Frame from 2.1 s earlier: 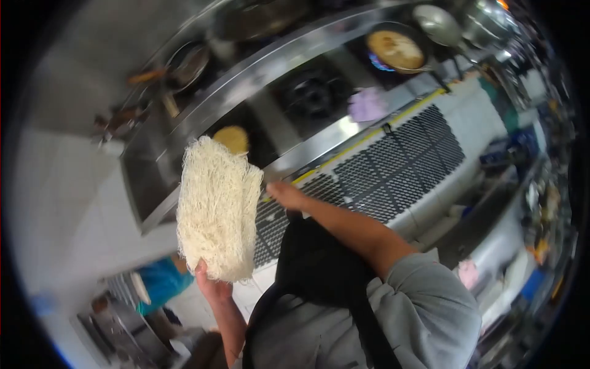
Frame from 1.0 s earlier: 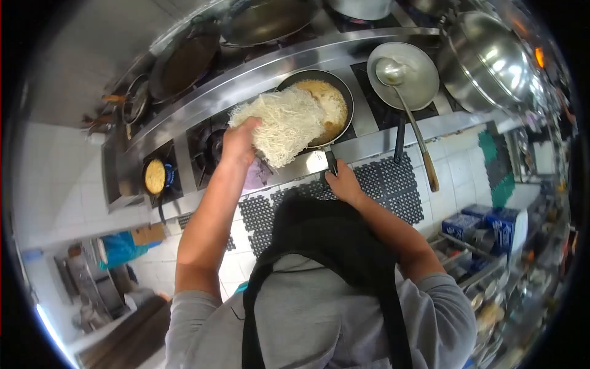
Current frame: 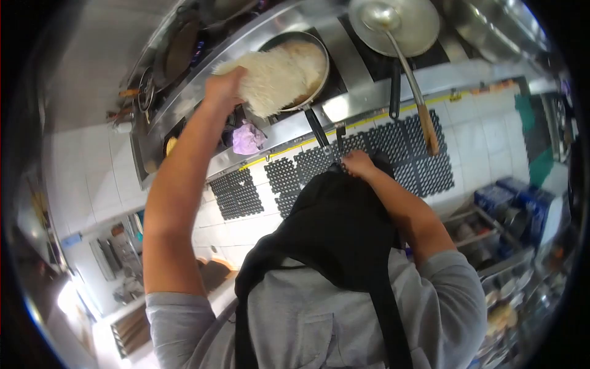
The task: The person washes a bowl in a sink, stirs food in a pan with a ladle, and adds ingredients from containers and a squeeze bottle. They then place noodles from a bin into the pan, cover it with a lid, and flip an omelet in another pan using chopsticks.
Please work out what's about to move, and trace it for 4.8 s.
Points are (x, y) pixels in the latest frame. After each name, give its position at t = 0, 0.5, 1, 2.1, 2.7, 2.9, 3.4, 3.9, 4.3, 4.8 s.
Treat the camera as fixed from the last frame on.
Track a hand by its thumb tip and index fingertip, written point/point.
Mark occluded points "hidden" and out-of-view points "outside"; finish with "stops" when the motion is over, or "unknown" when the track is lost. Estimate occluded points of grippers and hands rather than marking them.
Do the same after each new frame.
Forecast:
block of pale noodles: (265, 81) (272, 70) (267, 68) (266, 69) (268, 77) (268, 78) (270, 80) (275, 78) (281, 77) (287, 79)
long steel ladle with wooden grip: (407, 66) (407, 66) hidden hidden (404, 65) (405, 57) (333, 64) (327, 72) (323, 74) (314, 80)
left hand: (246, 68)/(244, 72) (252, 52)/(252, 54) (244, 51)/(246, 53) (246, 53)/(246, 54) (244, 70)/(239, 75) (246, 71)/(240, 77) (246, 72)/(228, 74) (252, 72)/(235, 71) (256, 66)/(244, 67) (261, 59)/(253, 61)
right hand: (338, 153)/(342, 164) (298, 141)/(306, 139) (303, 140)/(307, 142) (301, 138)/(302, 139) (454, 119)/(425, 118) (431, 100)/(419, 105) (382, 134)/(375, 113) (359, 136)/(361, 106) (345, 134)/(350, 109) (343, 140)/(347, 109)

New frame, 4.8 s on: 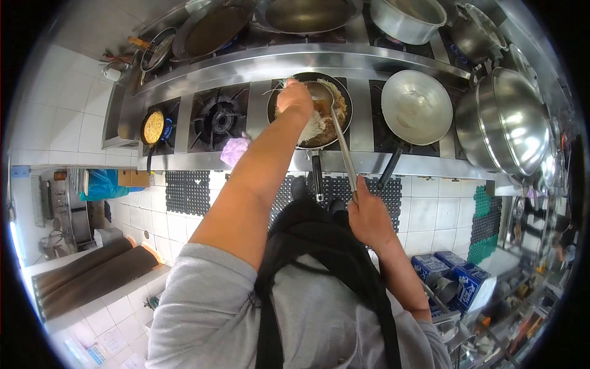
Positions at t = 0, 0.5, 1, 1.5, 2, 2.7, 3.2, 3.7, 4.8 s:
block of pale noodles: (313, 122) (299, 98) (313, 125) (309, 126) (309, 128) (310, 126) (305, 97) (312, 113) (312, 113)
long steel ladle with wooden grip: (340, 137) (344, 146) (355, 140) (357, 141) (356, 140) (347, 145) (368, 134) (363, 132) (336, 139)
crumpled purple cloth: (234, 151) (234, 151) (234, 151) (234, 151) (234, 151) (234, 151) (234, 151) (234, 151) (348, 164)
left hand: (300, 92)/(290, 88) (328, 90)/(315, 84) (310, 100)/(295, 89) (305, 103)/(293, 91) (304, 103)/(292, 92) (313, 102)/(292, 90) (333, 107)/(328, 98) (292, 148)/(286, 153) (345, 181)/(350, 170)
right hand: (355, 203)/(364, 178) (352, 203)/(362, 181) (366, 205)/(369, 181) (363, 203)/(373, 178) (359, 202)/(371, 179) (357, 207)/(364, 184) (390, 198)/(390, 173) (402, 205)/(400, 173) (370, 198)/(370, 173)

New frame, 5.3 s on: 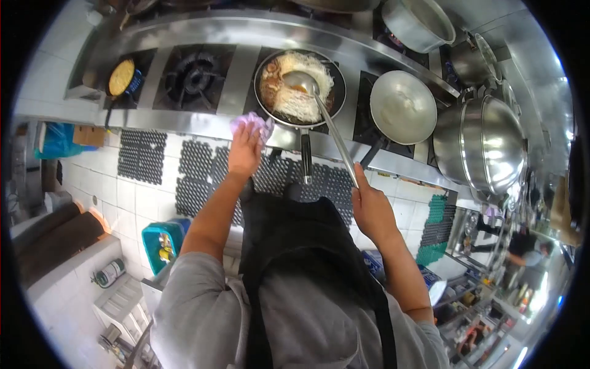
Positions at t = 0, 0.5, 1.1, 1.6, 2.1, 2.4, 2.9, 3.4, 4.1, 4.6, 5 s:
long steel ladle with wooden grip: (330, 125) (331, 127) (323, 144) (330, 128) (330, 127) (345, 112) (328, 121) (336, 110) (340, 103) (348, 123) (338, 134)
crumpled purple cloth: (252, 126) (249, 131) (249, 131) (247, 128) (204, 122) stops
left hand: (261, 143)/(260, 129) (313, 159)/(314, 170) (280, 149)/(279, 159) (257, 139)/(254, 133) (276, 144)/(274, 153) (279, 144)/(278, 158) (276, 144)/(277, 155) (275, 145)/(269, 156) (265, 141)/(265, 154) (266, 149)/(266, 160) (264, 148)/(264, 159)
right hand: (356, 192)/(361, 163) (363, 196)/(365, 168) (359, 214)/(360, 183) (364, 196)/(365, 167) (376, 199)/(374, 167) (374, 182)/(376, 152) (365, 183)/(363, 154) (368, 173)/(367, 143) (375, 164)/(373, 134) (392, 190)/(387, 158) (375, 201)/(375, 168)

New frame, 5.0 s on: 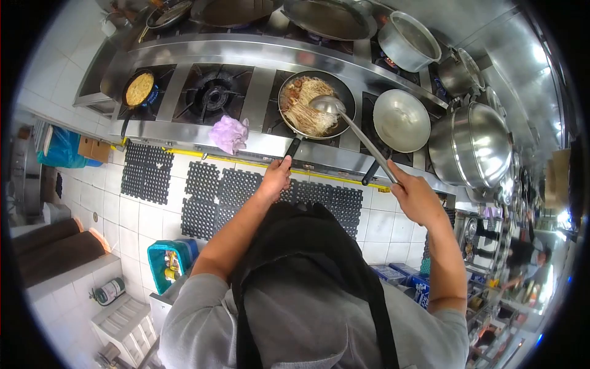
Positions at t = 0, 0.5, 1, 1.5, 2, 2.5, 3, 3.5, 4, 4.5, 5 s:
long steel ladle with wooden grip: (360, 136) (360, 148) (338, 135) (346, 144) (352, 141) (338, 135) (327, 141) (360, 138) (347, 117) (336, 121) (332, 142)
left hand: (290, 156)/(288, 166) (290, 154)/(290, 165) (296, 158)/(288, 168) (289, 153)/(282, 165) (289, 149)/(285, 161) (280, 148)/(283, 161) (260, 158)/(267, 170) (263, 161)/(267, 172) (259, 172)/(262, 182) (247, 178)/(250, 186) (244, 177)/(246, 185)
right hand: (393, 186)/(389, 162) (384, 194)/(378, 177) (355, 169)/(351, 159) (370, 189)/(367, 174) (390, 190)/(386, 166) (373, 187)/(371, 163) (356, 188)/(355, 169) (380, 177)/(379, 160) (370, 162)/(369, 140) (362, 171)/(356, 146) (367, 199)/(357, 170)

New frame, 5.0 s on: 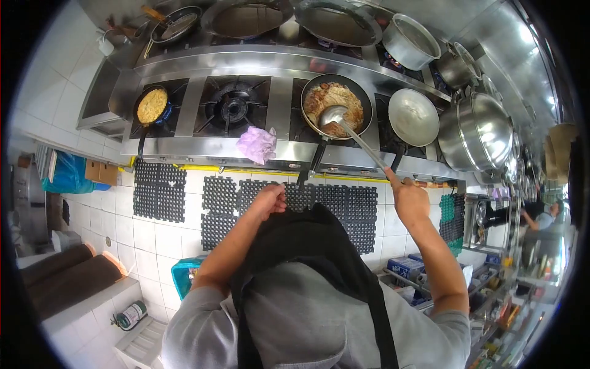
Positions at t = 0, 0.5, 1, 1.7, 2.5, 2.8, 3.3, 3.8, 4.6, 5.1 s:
long steel ladle with wooden grip: (360, 143) (352, 144) (368, 137) (366, 132) (264, 104) (245, 116) stops
glass lid with black knob: hidden hidden hidden hidden hidden hidden (237, 170) (273, 141) (266, 145) (342, 107)
left hand: (283, 185)/(284, 192) (274, 192)/(275, 199) (295, 183)/(294, 193) (329, 162)/(327, 172) (288, 197)/(295, 201) (243, 265)/(246, 268) (234, 248)/(235, 251) (223, 232)/(220, 233) (258, 223)/(258, 227) (340, 158)/(339, 166)
right hand: (404, 191)/(392, 166) (383, 191)/(378, 169) (382, 189)/(382, 168) (386, 191)/(390, 172) (258, 133)/(258, 138) (215, 188)/(218, 176) (242, 214)/(243, 206) (266, 137)/(274, 135) (274, 134)/(272, 127) (341, 103)/(340, 96)

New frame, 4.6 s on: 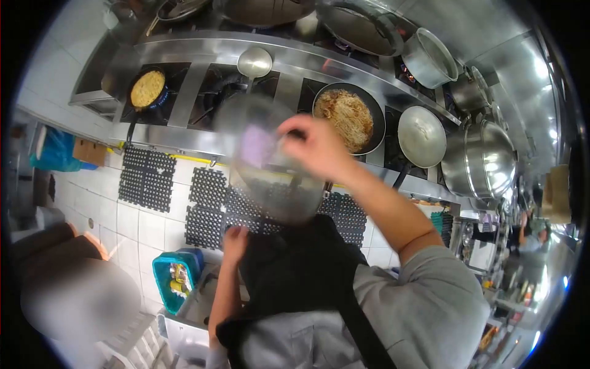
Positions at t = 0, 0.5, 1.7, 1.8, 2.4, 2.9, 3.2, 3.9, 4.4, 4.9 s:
glass lid with black knob: (274, 159) (355, 118) (352, 117) (350, 118) (345, 113) stops
left hand: (249, 231)/(249, 235) (347, 174)/(343, 182) (323, 188)/(325, 197) (342, 176)/(343, 185) (347, 178)/(339, 184) (334, 177)/(335, 185) (278, 215)/(279, 221) (166, 249)/(171, 255) (105, 226)/(107, 231) (91, 199)/(90, 204)
right hand: (284, 147)/(282, 137) (355, 115)/(354, 107) (380, 125)/(384, 113) (370, 127)/(375, 114) (345, 110)/(347, 95) (350, 113)/(358, 92) (377, 101)/(379, 91) (161, 175)/(166, 167) (126, 37)/(133, 31) (140, 29)/(144, 26)

